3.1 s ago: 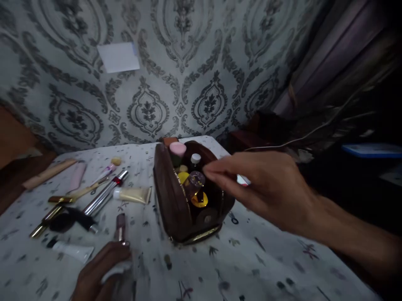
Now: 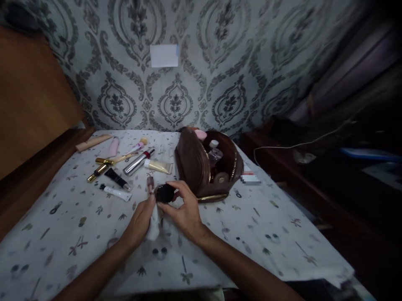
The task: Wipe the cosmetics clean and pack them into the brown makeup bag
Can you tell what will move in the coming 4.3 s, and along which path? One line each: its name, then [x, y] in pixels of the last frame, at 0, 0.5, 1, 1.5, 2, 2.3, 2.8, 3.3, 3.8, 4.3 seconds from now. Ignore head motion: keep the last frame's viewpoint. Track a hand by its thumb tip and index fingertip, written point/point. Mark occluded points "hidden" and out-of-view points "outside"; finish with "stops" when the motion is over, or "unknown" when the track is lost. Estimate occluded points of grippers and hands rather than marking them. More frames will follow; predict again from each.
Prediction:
white wipe: [153, 224] [187, 197] [192, 184] [205, 177] [227, 161] [226, 161] [219, 166] stops
small jar with black lid: [165, 194] [205, 171] [205, 169] [214, 169] [245, 132] [231, 132] [213, 141] hidden hidden hidden
left hand: [153, 192]/[162, 200] [198, 172]/[204, 185] [195, 166]/[191, 157] [204, 161]/[212, 156] [226, 163]/[232, 149] [224, 160]/[226, 152] [213, 165]/[220, 157] [209, 164]/[219, 155] [208, 165]/[219, 157] [210, 169]/[224, 156]
right hand: [159, 200]/[164, 184] [201, 181]/[202, 158] [201, 176]/[207, 157] [216, 183]/[218, 160] [249, 133]/[250, 127] [232, 133]/[233, 128] [214, 145]/[213, 138] [211, 145]/[209, 141] [216, 135]/[214, 139] [227, 136]/[222, 137]

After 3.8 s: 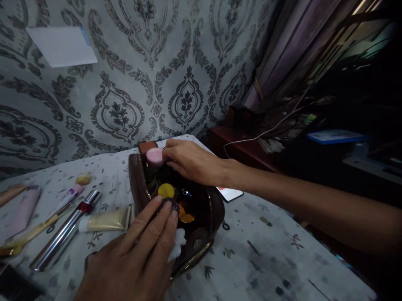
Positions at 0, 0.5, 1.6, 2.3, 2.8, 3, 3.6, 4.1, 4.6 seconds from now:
white wipe: [178, 242] [182, 241] hidden hidden [77, 269] outside outside outside outside
small jar with pale yellow lid: [83, 179] [83, 179] [83, 179] [96, 202] [112, 232] [111, 244] [106, 290] outside outside
left hand: [159, 244]/[175, 216] [166, 243]/[184, 210] outside/[106, 283] [88, 179]/[82, 174] [88, 270]/[87, 246] outside outside outside outside
right hand: [170, 161]/[168, 167] [182, 163]/[176, 166] [198, 287]/outside outside outside outside outside outside outside

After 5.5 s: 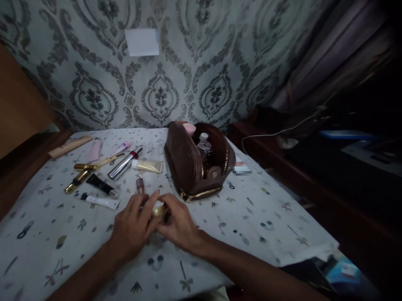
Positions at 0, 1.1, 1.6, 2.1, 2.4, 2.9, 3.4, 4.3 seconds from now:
white wipe: [156, 205] [216, 155] stops
small jar with pale yellow lid: [158, 212] [240, 132] [200, 134] [198, 136] stops
brown makeup bag: [199, 161] [206, 162] [205, 162] [206, 162] [206, 161] [206, 161] [207, 160] [208, 158]
left hand: [156, 212]/[160, 190] [219, 157]/[216, 144] [210, 154]/[213, 145] [208, 155]/[212, 145] [207, 155]/[211, 145] [207, 156]/[211, 145] [208, 155]/[210, 145] [213, 155]/[213, 144]
right hand: [155, 219]/[155, 207] [247, 133]/[248, 124] [204, 134]/[204, 127] [204, 133]/[204, 131] [203, 132]/[203, 132] [211, 142]/[207, 140] [218, 144]/[217, 147] [216, 145]/[207, 140]

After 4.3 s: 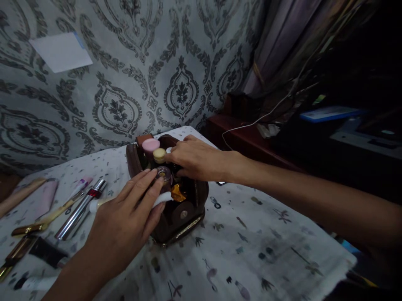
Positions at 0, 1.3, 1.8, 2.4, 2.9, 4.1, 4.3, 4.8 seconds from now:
white wipe: [162, 199] [93, 281] [82, 264] [71, 248] outside outside outside outside
cream tube with white cap: [99, 205] [99, 205] [99, 205] [85, 227] [82, 294] outside outside outside
left hand: [162, 201]/[163, 179] [83, 270]/[98, 260] [107, 213]/[112, 199] [81, 249]/[86, 221] [61, 296]/[60, 256] [65, 293]/[83, 293] [62, 295]/outside [72, 299]/outside
right hand: [179, 168]/[167, 163] [102, 295]/[99, 272] [103, 288]/[109, 274] [100, 284]/[106, 247] outside/[89, 273] outside/[110, 274] outside/[104, 284] outside/[131, 287]

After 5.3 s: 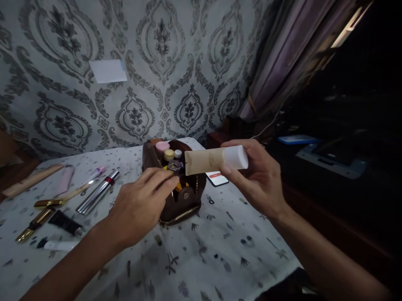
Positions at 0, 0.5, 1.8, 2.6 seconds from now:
white wipe: [132, 230] [163, 179] hidden hidden
cream tube with white cap: [215, 160] [188, 142] [202, 140] [184, 141]
bottle with clear faceted cap: [175, 166] [175, 166] [175, 166] [170, 175]
brown makeup bag: [176, 181] [189, 182] [180, 177] [179, 178]
left hand: [162, 189]/[178, 179] [171, 141]/[169, 149] [162, 180]/[183, 173] [149, 191]/[175, 173]
right hand: [213, 167]/[223, 151] [195, 166]/[199, 150] [196, 145]/[202, 122] [177, 150]/[176, 129]

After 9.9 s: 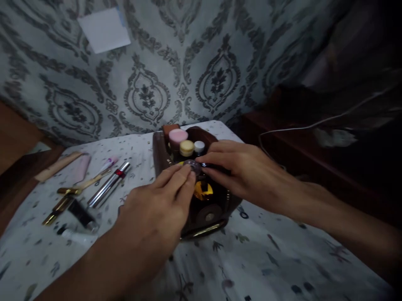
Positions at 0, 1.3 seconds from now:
left hand: [173, 198]/[193, 174] [38, 214]/[49, 208]

